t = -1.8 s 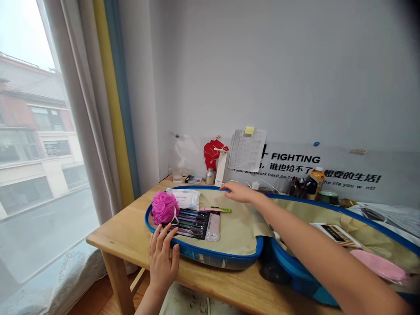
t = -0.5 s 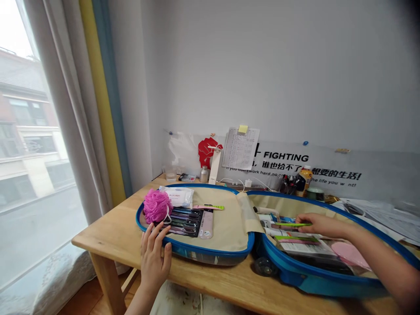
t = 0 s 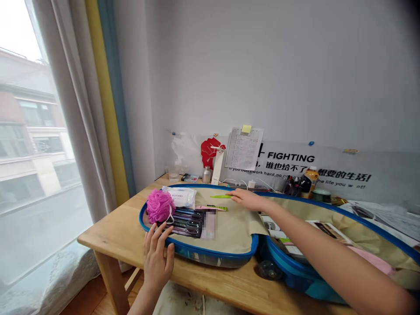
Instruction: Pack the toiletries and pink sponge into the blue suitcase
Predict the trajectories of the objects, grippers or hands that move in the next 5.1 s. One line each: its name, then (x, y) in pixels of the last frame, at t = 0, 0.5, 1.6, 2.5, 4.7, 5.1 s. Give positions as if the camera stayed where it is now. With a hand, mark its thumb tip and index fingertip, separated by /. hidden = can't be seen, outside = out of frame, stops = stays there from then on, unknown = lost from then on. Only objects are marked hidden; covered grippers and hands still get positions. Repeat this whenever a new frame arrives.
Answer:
green toothbrush packet: (223, 197) (205, 204) (211, 206) stops
green toothbrush packet: (286, 241) (286, 241) (301, 242) (272, 195) (210, 201) (210, 201)
white carton: (295, 250) (295, 250) (295, 250) (295, 250) hidden (309, 248)
right hand: (229, 197)/(227, 195) (209, 207)/(209, 202) (317, 249)/(302, 241) (274, 199)/(268, 194) unknown

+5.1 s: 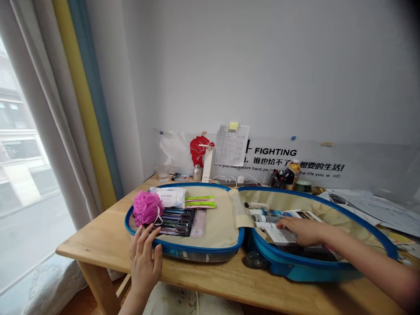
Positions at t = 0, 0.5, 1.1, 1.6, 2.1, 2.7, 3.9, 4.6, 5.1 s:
white carton: (287, 235) (287, 236) (286, 235) (286, 235) (264, 200) (181, 228) (169, 231) (169, 226) (169, 226)
black cylindrical bottle: (312, 254) (312, 254) (312, 254) (312, 254) (312, 254) (312, 254) (312, 254) (312, 254) (295, 248)
left hand: (157, 244)/(159, 227) (157, 244)/(159, 227) (158, 244)/(159, 228) (157, 244)/(159, 228) (158, 244)/(159, 228) (157, 243)/(150, 226) (164, 242)/(167, 225) (170, 240)/(176, 230) (170, 240)/(177, 230)
right hand: (302, 242)/(279, 232) (303, 244)/(279, 231) (305, 245)/(280, 232) (306, 245)/(282, 231) (276, 204)/(264, 194) (183, 228)/(180, 218) (161, 214)/(161, 212) (264, 223)/(256, 219) (311, 257)/(290, 245)

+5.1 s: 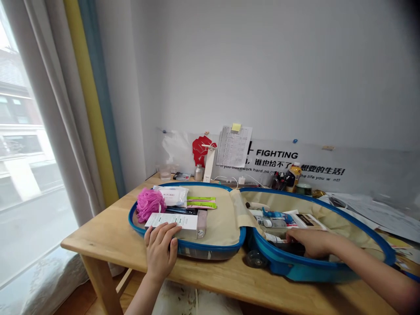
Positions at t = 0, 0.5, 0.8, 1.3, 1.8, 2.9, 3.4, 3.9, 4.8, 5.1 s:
black cylindrical bottle: (295, 249) (284, 208) (216, 195) (180, 214) (185, 212) stops
small clear vial: hidden hidden hidden hidden hidden (276, 217) (212, 200) (190, 204) hidden hidden
cream tube with dark cap: (256, 206) (256, 206) (256, 206) (256, 206) (256, 206) (256, 206) (256, 206) (256, 206) (254, 206) (255, 187)
right hand: (311, 258)/(290, 245) (296, 214)/(289, 204) (222, 201)/(220, 192) (186, 210)/(181, 208) (200, 189)/(196, 190) (273, 222)/(273, 217) (207, 199)/(208, 197) (187, 202)/(188, 203) (251, 208)/(252, 205) (251, 195)/(252, 193)

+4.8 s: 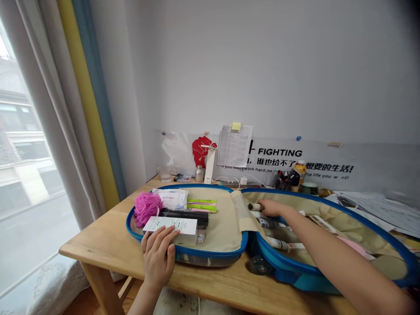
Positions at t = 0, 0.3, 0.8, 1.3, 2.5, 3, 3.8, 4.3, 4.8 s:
cream tube with dark cap: (257, 207) (258, 188) (187, 198) (179, 205) stops
small blue bottle: (277, 218) (277, 218) (277, 218) (277, 218) (277, 218) (273, 200) (184, 198) (194, 200) (194, 200)
right hand: (254, 210)/(255, 206) (254, 196)/(255, 194) (189, 201)/(189, 199) (178, 205)/(176, 203) (268, 202)/(270, 203) (273, 207)/(272, 203) (195, 202)/(196, 197) (242, 185)/(242, 183) (258, 211)/(259, 210)

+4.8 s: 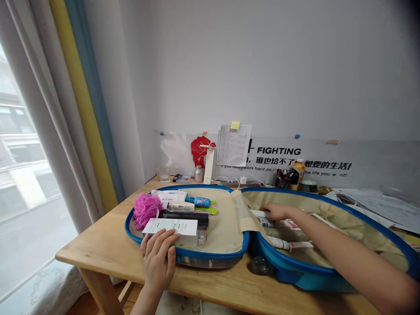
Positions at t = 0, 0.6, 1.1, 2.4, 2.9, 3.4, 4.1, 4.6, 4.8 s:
small white bottle: (262, 214) (264, 201) (207, 201) (215, 223) stops
clear bottle with white cap: (269, 223) (269, 223) hidden (267, 222) (268, 202) (208, 203) (212, 211) (215, 212) (215, 212)
right hand: (258, 210)/(259, 209) (263, 203)/(265, 201) (213, 207)/(207, 198) (260, 225)/(260, 224) (262, 202)/(263, 201) (216, 207)/(210, 197) (206, 213)/(204, 210) (249, 183)/(249, 180) (272, 202)/(273, 200)

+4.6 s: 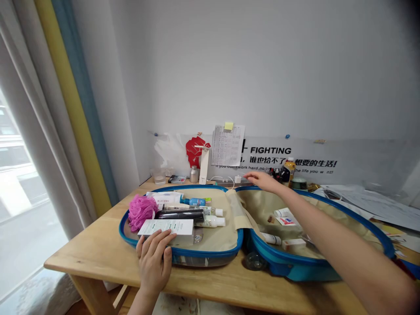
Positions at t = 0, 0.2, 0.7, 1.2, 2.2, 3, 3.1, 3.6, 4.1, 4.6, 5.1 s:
small white tube: (283, 212) (283, 212) (277, 213) (244, 180) (177, 206) stops
pack of cotton swabs: (302, 217) (302, 217) (302, 217) (302, 217) (302, 217) (302, 217) (301, 218) (285, 206) (213, 235) (208, 237) (207, 235)
right hand: (243, 182)/(242, 179) (264, 199)/(265, 197) (266, 209)/(268, 207) (251, 180)/(248, 177) (185, 203)/(186, 204) (275, 203)/(277, 201) (282, 216)/(286, 209) (271, 196)/(272, 191) (218, 247)/(211, 234) (213, 229)/(210, 234) (284, 215)/(286, 214)

